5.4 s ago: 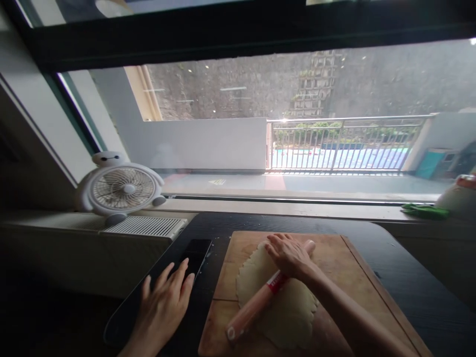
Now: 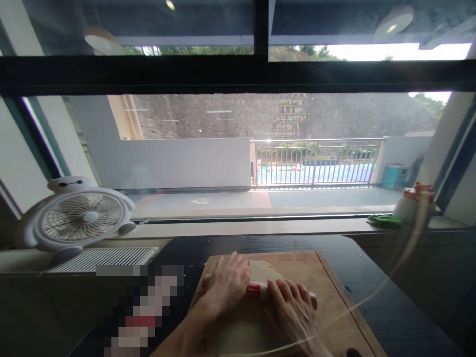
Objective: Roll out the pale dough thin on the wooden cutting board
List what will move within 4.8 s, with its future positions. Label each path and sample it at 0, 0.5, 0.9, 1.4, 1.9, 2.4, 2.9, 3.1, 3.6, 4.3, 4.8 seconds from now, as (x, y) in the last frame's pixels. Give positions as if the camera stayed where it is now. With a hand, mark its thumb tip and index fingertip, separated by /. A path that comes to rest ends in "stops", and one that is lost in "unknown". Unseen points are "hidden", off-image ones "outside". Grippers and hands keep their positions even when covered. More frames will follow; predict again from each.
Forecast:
wooden rolling pin with red label: (257, 290) (262, 287) (263, 288) (265, 290) (264, 293) (265, 288) (263, 293) (260, 308) (265, 282) (263, 305) (264, 293)
left hand: (249, 271)/(250, 262) (260, 259)/(257, 257) (257, 261)/(257, 257) (264, 265)/(260, 259) (260, 268)/(259, 262) (266, 264)/(263, 257) (260, 270)/(260, 264) (257, 293)/(259, 279) (266, 254)/(262, 252) (256, 278)/(258, 270) (260, 264)/(258, 259)
right hand: (272, 305)/(269, 281) (280, 307)/(276, 282) (283, 309)/(279, 283) (285, 310)/(281, 286) (291, 316)/(286, 291) (288, 304)/(282, 282) (282, 313)/(280, 288) (285, 331)/(281, 302) (280, 306)/(279, 280) (279, 331)/(277, 300) (281, 322)/(281, 291)

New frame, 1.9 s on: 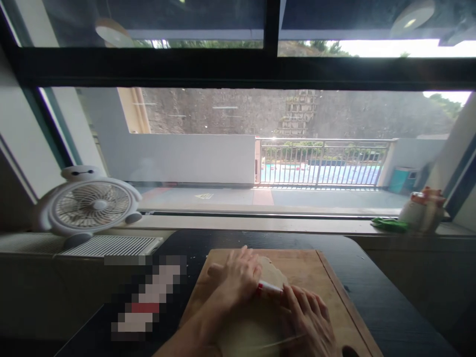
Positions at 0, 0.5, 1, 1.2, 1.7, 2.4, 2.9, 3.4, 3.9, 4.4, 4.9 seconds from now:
wooden rolling pin with red label: (263, 288) (264, 283) (261, 287) (259, 301) (264, 277) (261, 299) (263, 288) (264, 296) (265, 291) (265, 296) (264, 292)
left hand: (260, 263)/(259, 257) (266, 260)/(263, 253) (260, 265)/(260, 259) (256, 286)/(259, 273) (266, 250)/(262, 248) (255, 272)/(257, 265) (260, 259)/(258, 255) (262, 268)/(260, 262) (261, 264)/(260, 261) (257, 268)/(255, 263) (259, 267)/(255, 260)
right hand: (288, 311)/(285, 286) (286, 299)/(281, 278) (280, 308)/(279, 283) (282, 325)/(279, 297) (278, 301)/(278, 275) (276, 324)/(275, 295) (279, 316)/(280, 287) (281, 326)/(281, 294) (285, 322)/(283, 290) stops

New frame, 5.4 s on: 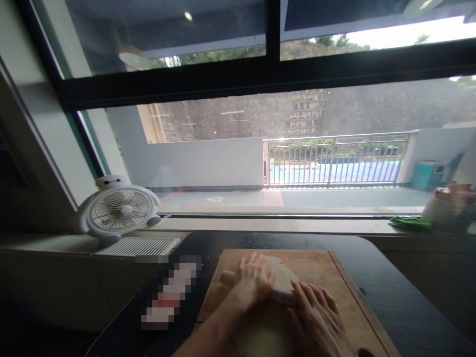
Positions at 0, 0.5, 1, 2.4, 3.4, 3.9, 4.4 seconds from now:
wooden rolling pin with red label: (277, 294) (278, 281) (279, 289) (280, 285) (282, 285) (281, 297) (282, 287)
left hand: (272, 267)/(271, 261) (271, 253)/(270, 256) (272, 265)/(271, 258) (273, 250)/(271, 250) (283, 252)/(280, 254) (277, 271)/(275, 264) (283, 257)/(281, 253)
right hand: (297, 308)/(294, 282) (303, 308)/(302, 282) (305, 310)/(302, 285) (318, 318)/(309, 298) (315, 318)/(309, 300) (314, 321)/(307, 306) (313, 323)/(306, 304)

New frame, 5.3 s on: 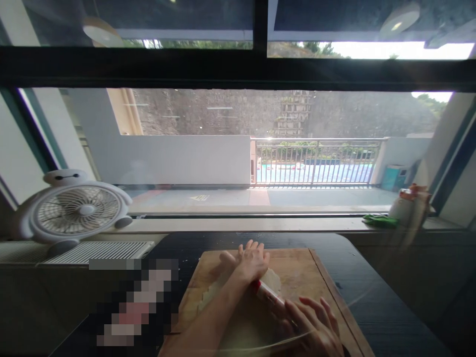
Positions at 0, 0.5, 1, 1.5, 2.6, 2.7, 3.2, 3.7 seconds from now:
wooden rolling pin with red label: (264, 290) (257, 305) (266, 291) (249, 307) (237, 292) (238, 295) (232, 288) (233, 290)
left hand: (267, 252)/(265, 249) (249, 285)/(250, 274) (266, 249)/(266, 251) (241, 303)/(244, 285) (218, 314)/(226, 290) (219, 315)/(227, 291) (218, 314)/(222, 290) (214, 317)/(221, 294)
right hand: (291, 325)/(287, 305) (286, 328)/(281, 312) (290, 323)/(285, 306) (287, 328)/(281, 312) (247, 260)/(248, 258) (250, 263)/(250, 258) (240, 254)/(243, 251) (241, 253)/(244, 250)

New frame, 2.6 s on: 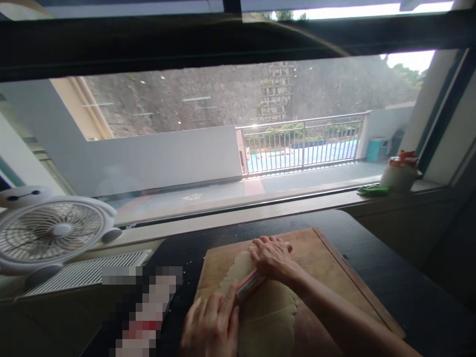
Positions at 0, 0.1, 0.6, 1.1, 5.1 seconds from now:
wooden rolling pin with red label: (249, 284) (250, 286) (244, 280) (245, 282) (269, 319)
right hand: (254, 250)/(255, 248) (257, 253)/(256, 247) (245, 245)/(248, 242) (247, 244)/(248, 241) (268, 283)/(257, 276)

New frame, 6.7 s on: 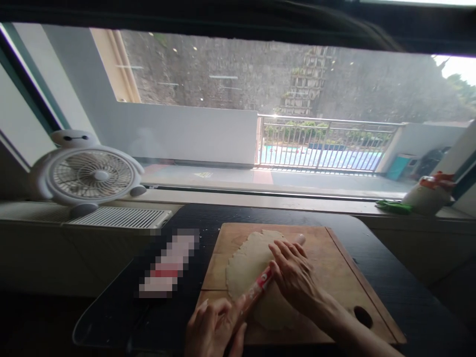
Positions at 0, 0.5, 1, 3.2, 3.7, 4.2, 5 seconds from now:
wooden rolling pin with red label: (261, 284) (240, 264) (267, 286) (265, 276) (269, 247) (271, 272) (276, 267)
left hand: (239, 324)/(244, 298) (219, 306)/(217, 286) (232, 312)/(240, 290) (264, 281)/(258, 256) (256, 223)/(252, 220) (257, 276)/(257, 248) (266, 275)/(269, 244)
right hand: (272, 260)/(267, 246) (232, 232)/(234, 228) (288, 284)/(281, 266) unknown

